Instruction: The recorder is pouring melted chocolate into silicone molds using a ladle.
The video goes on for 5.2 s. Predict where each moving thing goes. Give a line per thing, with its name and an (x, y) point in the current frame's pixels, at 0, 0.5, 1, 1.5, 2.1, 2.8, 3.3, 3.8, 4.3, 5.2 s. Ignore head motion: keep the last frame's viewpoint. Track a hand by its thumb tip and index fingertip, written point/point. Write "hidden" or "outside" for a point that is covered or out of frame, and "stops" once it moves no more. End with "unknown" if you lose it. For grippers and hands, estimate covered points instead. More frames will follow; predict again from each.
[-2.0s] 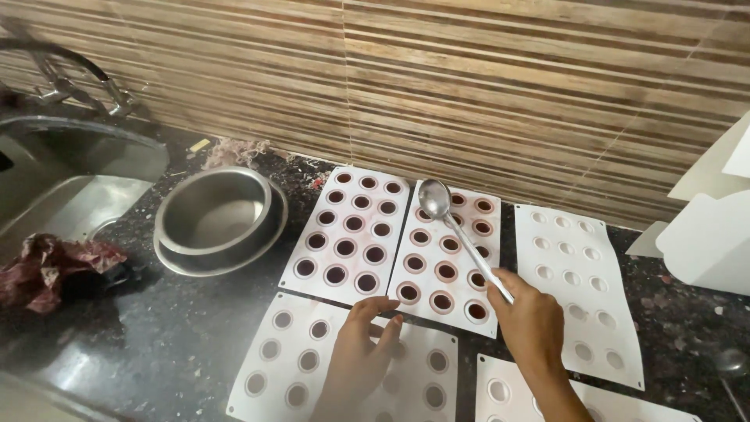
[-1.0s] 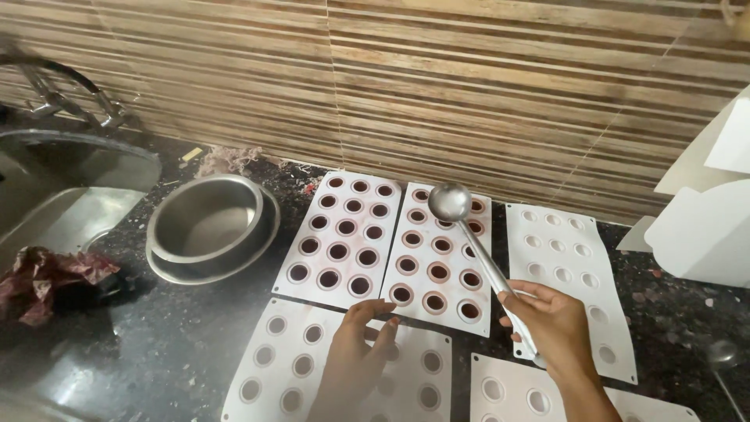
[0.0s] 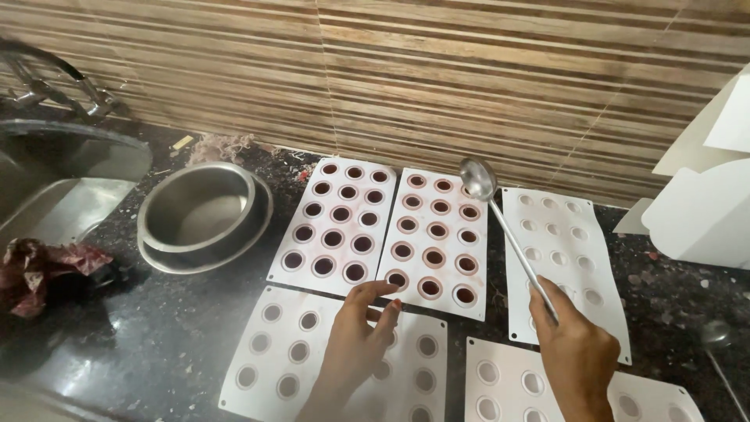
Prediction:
steel ladle: (507, 232) (509, 240) (513, 253) (519, 252) (499, 264) (295, 397) outside outside outside outside
left hand: (397, 305)/(397, 290) (391, 305)/(391, 289) (373, 308)/(372, 290) (364, 308)/(361, 289) (335, 331)/(332, 310) outside/(249, 405) outside outside outside outside
right hand: (534, 299)/(544, 283) (534, 300)/(543, 287) (536, 309)/(548, 294) (541, 310)/(552, 297) (522, 318)/(519, 308) unknown

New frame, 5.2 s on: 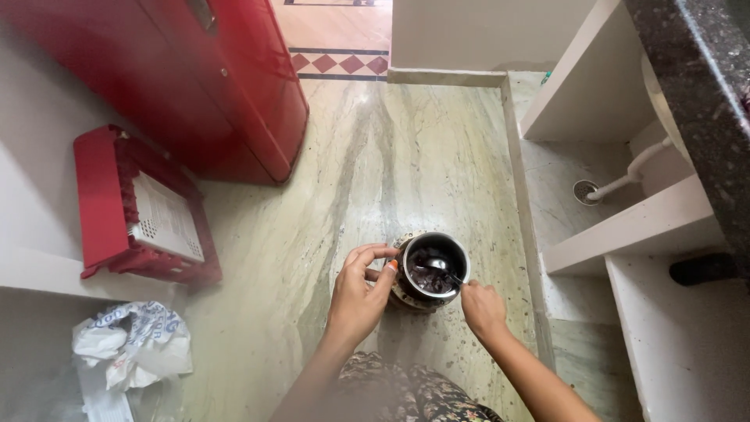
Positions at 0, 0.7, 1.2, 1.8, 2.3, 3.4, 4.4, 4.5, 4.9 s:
steel ladle: (450, 274) (443, 269) (437, 283) (445, 283) (452, 272) (440, 280) (436, 270) (437, 271) (447, 276)
right hand: (470, 301)/(468, 296) (462, 289)/(459, 288) (463, 294)/(460, 295) (470, 294)/(469, 295) (471, 290)/(468, 289) (459, 302)/(457, 292) (451, 291)/(449, 294) (454, 289)/(450, 290) (464, 298)/(464, 290)

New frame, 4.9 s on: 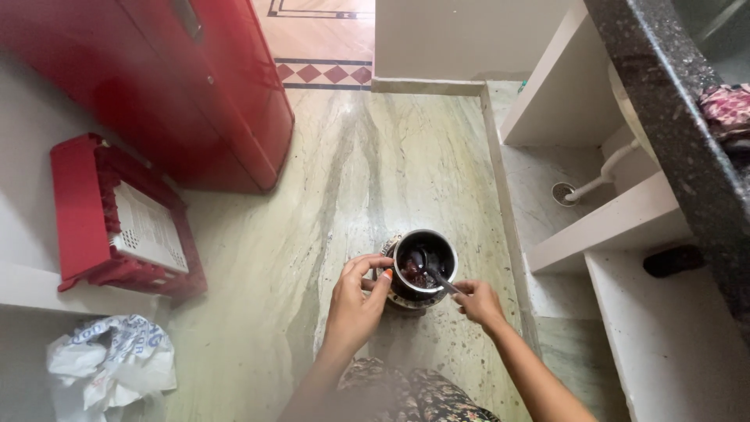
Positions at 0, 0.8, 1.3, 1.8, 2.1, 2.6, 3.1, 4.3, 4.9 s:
steel ladle: (436, 275) (428, 285) (438, 265) (427, 266) (439, 263) (431, 258) (430, 270) (430, 252) (419, 264)
left hand: (388, 274)/(391, 263) (389, 276)/(392, 264) (389, 278)/(392, 265) (388, 277)/(390, 265) (387, 277)/(390, 264) (391, 276)/(394, 263) (402, 272)/(406, 259) stops
right hand: (454, 296)/(453, 288) (440, 298)/(442, 292) (459, 285)/(452, 276) (447, 281)/(440, 279) (459, 278)/(455, 279) (447, 274)/(443, 273) (447, 281)/(443, 280) (442, 271)/(439, 269) (439, 276)/(435, 275)

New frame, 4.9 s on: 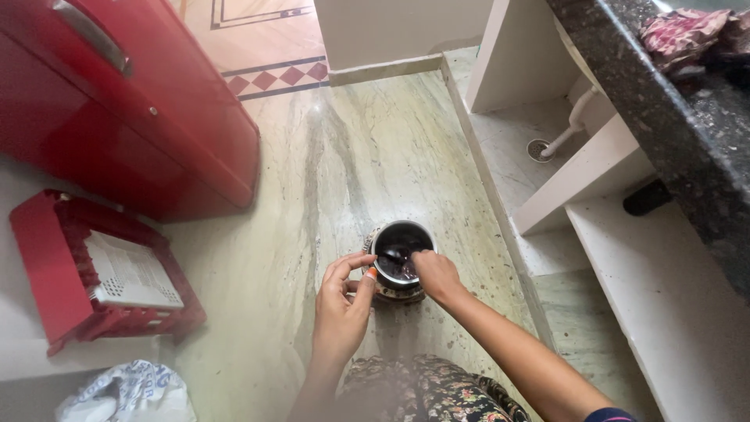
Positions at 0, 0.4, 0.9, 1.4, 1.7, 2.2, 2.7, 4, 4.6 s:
steel ladle: (403, 258) (422, 254) (421, 261) (414, 266) (411, 253) (420, 251) (411, 260) (424, 246) (423, 269)
right hand: (424, 266)/(421, 266) (444, 265)/(439, 265) (438, 268)/(438, 263) (439, 278)/(433, 274) (433, 267)/(425, 259) (438, 261)/(435, 253) (432, 264)/(426, 257) (445, 261)/(436, 255) (444, 271)/(439, 270)

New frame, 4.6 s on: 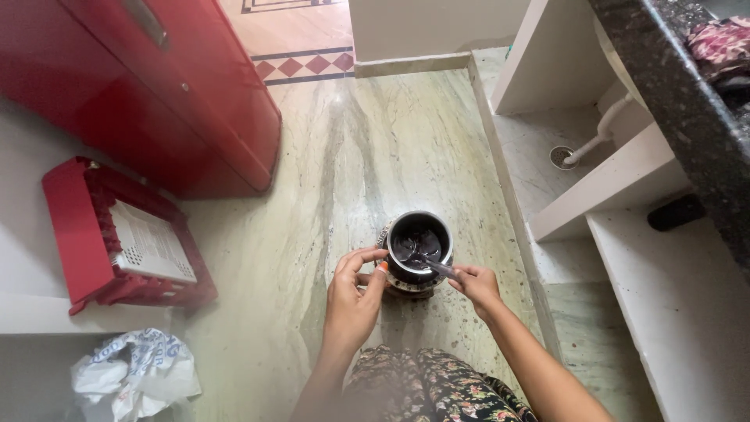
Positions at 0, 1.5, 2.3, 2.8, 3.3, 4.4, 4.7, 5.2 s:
steel ladle: (436, 266) (438, 264) (428, 262) (442, 249) (433, 270) (445, 252) (444, 261) (426, 246)
right hand: (457, 270)/(452, 268) (469, 278)/(464, 275) (451, 284)/(439, 273) (465, 276)/(452, 265) (453, 277)/(447, 273) (471, 275)/(461, 265) (465, 282)/(449, 274) (448, 257)/(435, 251)

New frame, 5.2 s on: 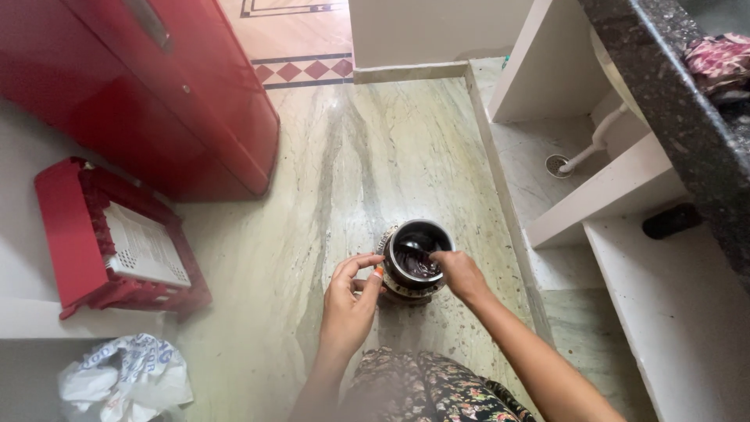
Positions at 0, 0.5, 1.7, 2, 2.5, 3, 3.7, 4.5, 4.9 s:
steel ladle: (423, 251) (431, 275) (435, 254) (441, 264) (427, 263) (429, 274) (429, 278) (425, 276) (435, 257)
right hand: (445, 262)/(432, 256) (449, 275)/(443, 270) (455, 264)/(451, 259) (455, 275)/(451, 272) (445, 271)/(442, 265) (449, 283)/(441, 278) (449, 286)/(438, 282) (447, 285)/(435, 279) (449, 279)/(440, 273)

